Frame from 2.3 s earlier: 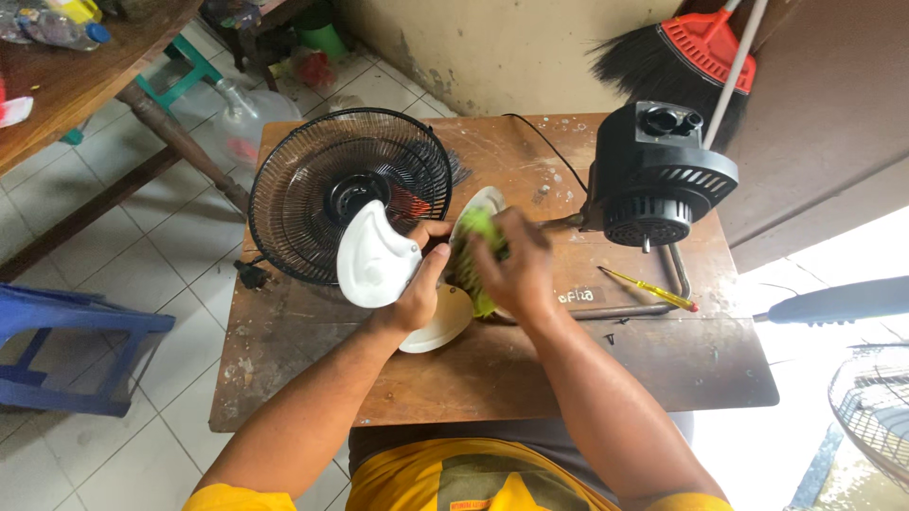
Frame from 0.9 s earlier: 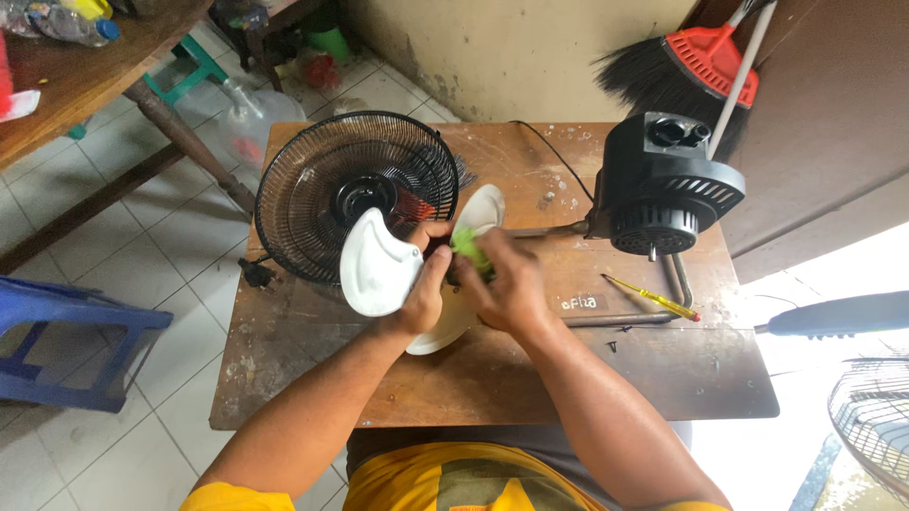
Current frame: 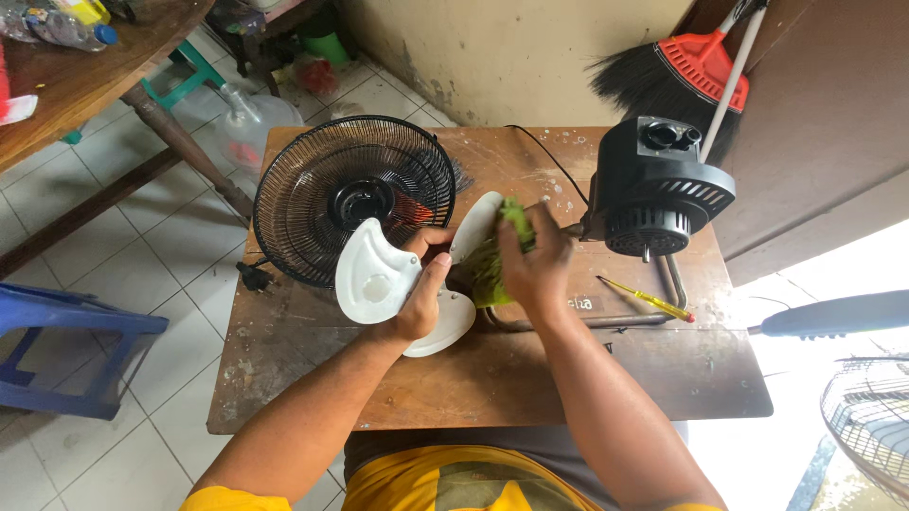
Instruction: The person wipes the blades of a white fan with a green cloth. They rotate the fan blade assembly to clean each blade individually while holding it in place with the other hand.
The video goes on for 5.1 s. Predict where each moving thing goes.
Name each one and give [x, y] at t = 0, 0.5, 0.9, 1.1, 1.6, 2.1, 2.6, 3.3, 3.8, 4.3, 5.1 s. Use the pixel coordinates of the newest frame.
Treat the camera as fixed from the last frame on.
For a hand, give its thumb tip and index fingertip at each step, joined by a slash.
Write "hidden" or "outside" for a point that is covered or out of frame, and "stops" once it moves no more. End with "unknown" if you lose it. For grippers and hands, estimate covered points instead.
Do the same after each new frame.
green cloth: [497, 255] [500, 253] [495, 258] [487, 256] [494, 251] [495, 247] [497, 249] [501, 251] [497, 252] [464, 270] [482, 265]
left hand: [442, 256]/[457, 242] [446, 255]/[461, 242] [447, 251]/[460, 239] [448, 253]/[460, 240] [448, 255]/[459, 241] [450, 253]/[462, 241] [457, 258]/[473, 247] [453, 256]/[465, 245] [457, 259]/[468, 246] [440, 243]/[459, 236] [453, 269]/[472, 253]
right hand: [505, 223]/[512, 227] [506, 218]/[515, 219] [496, 226]/[501, 230] [483, 238]/[491, 241] [493, 228]/[499, 228] [489, 229]/[505, 224] [503, 225]/[514, 214] [505, 224]/[512, 213] [506, 224]/[514, 220] [454, 276]/[456, 263] [487, 234]/[494, 231]

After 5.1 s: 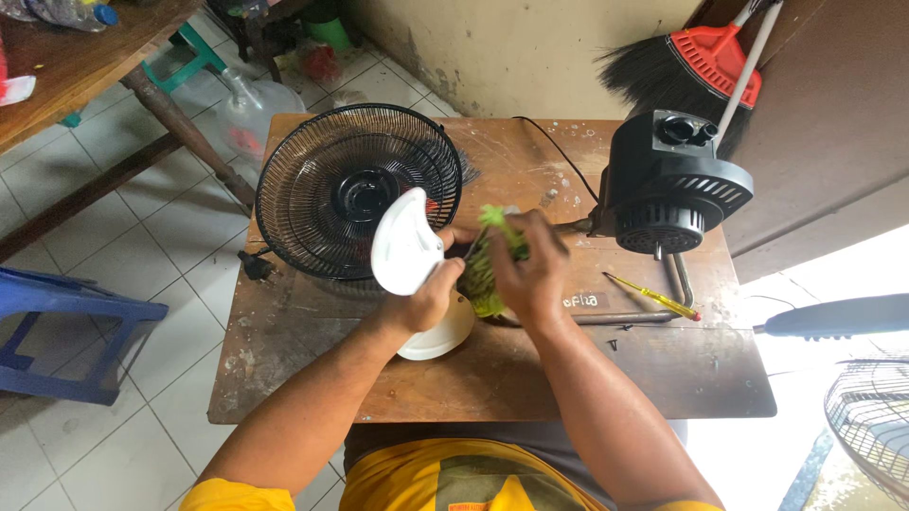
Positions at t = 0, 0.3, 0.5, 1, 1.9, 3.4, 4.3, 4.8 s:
white three-blade fan propeller: [433, 270] [434, 271] [429, 268] [411, 250] [418, 253] [426, 266] stops
green cloth: [489, 260] [504, 252] [505, 252] [489, 269] [511, 244] [511, 249] stops
left hand: [459, 262]/[479, 247] [458, 263]/[475, 244] [447, 258]/[457, 249] [412, 240]/[432, 217] [418, 246]/[433, 227] [443, 257]/[465, 232] [444, 257]/[466, 235] [447, 258]/[468, 243]
right hand: [495, 228]/[502, 225] [525, 208]/[532, 211] [520, 208]/[522, 214] [489, 226]/[490, 231] [516, 212]/[529, 214] stops

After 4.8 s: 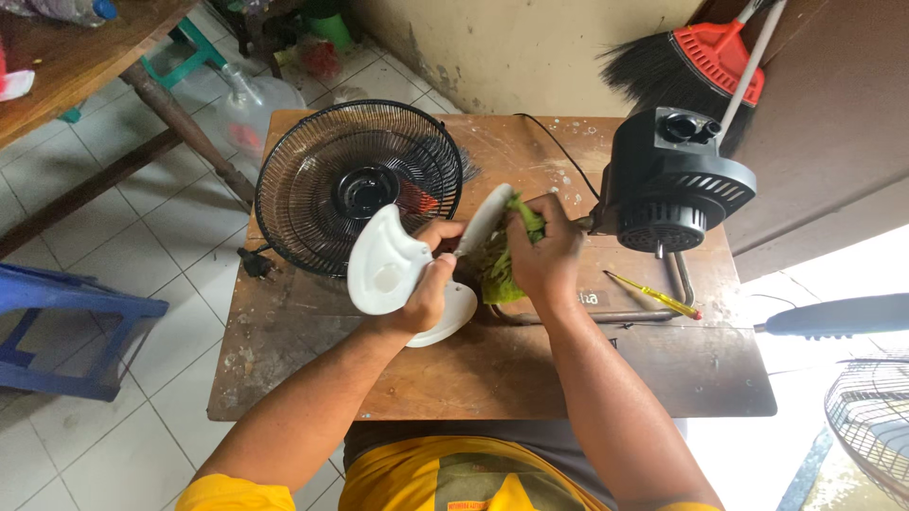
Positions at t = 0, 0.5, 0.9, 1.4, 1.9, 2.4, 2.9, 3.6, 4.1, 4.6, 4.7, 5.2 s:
white three-blade fan propeller: [430, 265] [423, 262] [429, 264] [433, 267] [433, 264] [434, 263] [428, 260] [436, 271] [427, 267] [396, 238] stops
green cloth: [507, 251] [496, 255] [498, 254] [488, 255] [461, 281] [462, 286] [463, 280] [494, 257] [513, 249] [495, 259] [494, 261] [482, 262]
left hand: [445, 256]/[466, 241] [440, 251]/[459, 226] [446, 252]/[467, 232] [455, 253]/[474, 237] [440, 242]/[468, 230] [440, 240]/[472, 232] [432, 233]/[465, 225] [462, 266]/[481, 245] [442, 265]/[460, 242] [398, 232]/[413, 212] stops
right hand: [515, 212]/[524, 213] [489, 228]/[500, 224] [493, 224]/[503, 221] [485, 236]/[494, 227] [452, 281]/[454, 267] [453, 293]/[449, 277] [457, 279]/[457, 265] [494, 230]/[505, 224] [521, 206]/[521, 210] [498, 217]/[508, 211] [492, 223]/[506, 202] [471, 244]/[486, 184]

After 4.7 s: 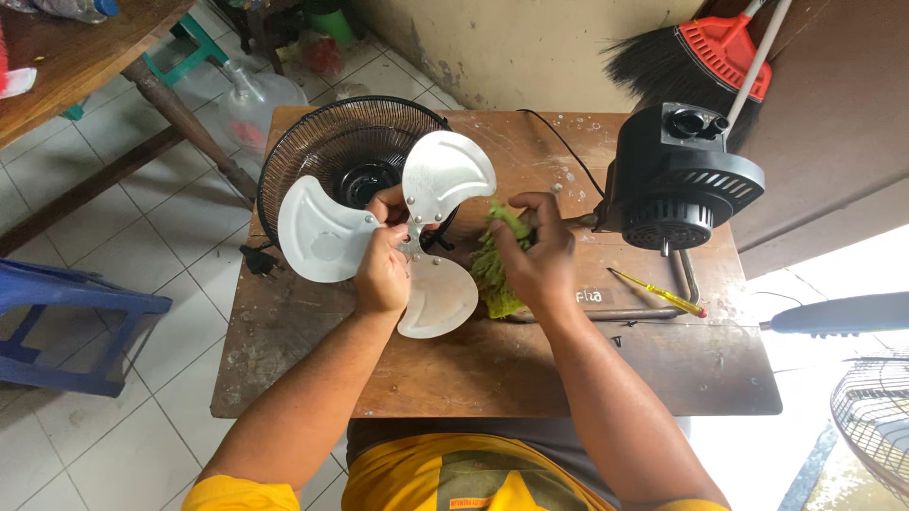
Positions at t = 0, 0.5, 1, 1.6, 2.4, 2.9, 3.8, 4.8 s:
white three-blade fan propeller: [398, 236] [401, 236] [407, 241] [414, 244] [426, 258] stops
green cloth: [498, 260] [487, 261] [483, 261] [479, 261] [506, 237] [505, 234] [515, 232] [509, 240]
left hand: [399, 227]/[417, 203] [402, 229]/[422, 205] [411, 234]/[429, 212] [417, 234]/[434, 213] [446, 250]/[468, 227] [447, 253]/[467, 226] [447, 251]/[467, 229] [447, 258]/[466, 233]
right hand: [497, 221]/[512, 201] [476, 243]/[492, 183] [469, 251]/[476, 192] [468, 262]/[457, 213] [506, 213]/[519, 207] [503, 222]/[516, 207] [511, 213]/[528, 196] [515, 216]/[523, 206]

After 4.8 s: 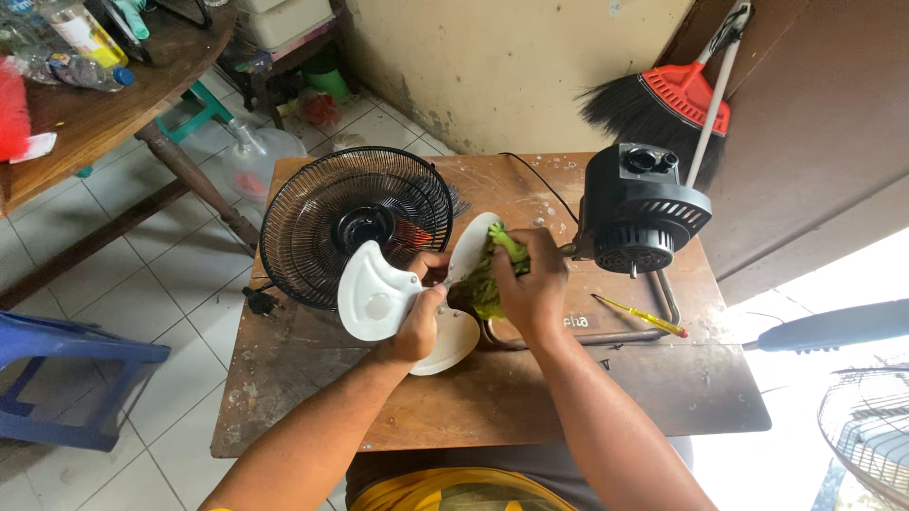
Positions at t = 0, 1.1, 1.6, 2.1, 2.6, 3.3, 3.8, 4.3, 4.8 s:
green cloth: [494, 270] [466, 275] [461, 279] [469, 271] [461, 278] [464, 273] [466, 274] [473, 277] [475, 278]
right hand: [498, 248]/[505, 238] [469, 272]/[474, 259] [462, 277]/[465, 265] [469, 266]/[473, 257] [466, 273]/[469, 261] [466, 270]/[471, 259] [468, 272]/[473, 261] [474, 264]/[480, 253] [477, 263]/[481, 251]

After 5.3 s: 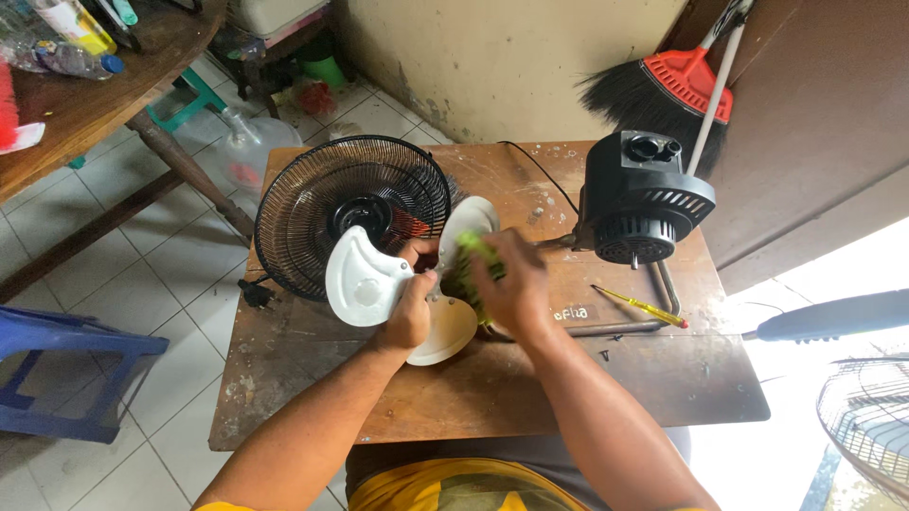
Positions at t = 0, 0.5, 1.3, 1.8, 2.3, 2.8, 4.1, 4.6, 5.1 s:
green cloth: [474, 271] [483, 270] [462, 273] [474, 273] [484, 271] [487, 271] [477, 274] [491, 271] [496, 268]
left hand: [431, 275]/[447, 251] [432, 276]/[450, 253] [437, 274]/[456, 253] [444, 277]/[462, 261] [448, 282]/[465, 267] [443, 281]/[461, 267] [417, 266]/[437, 251] [419, 267]/[443, 248] [438, 279]/[455, 264]
right hand: [476, 252]/[484, 244] [484, 250]/[489, 241] [464, 270]/[471, 259] [472, 267]/[481, 255] [484, 253]/[491, 249] [489, 245]/[499, 238] [474, 256]/[482, 247] [497, 242]/[505, 238] [504, 238]/[513, 234]

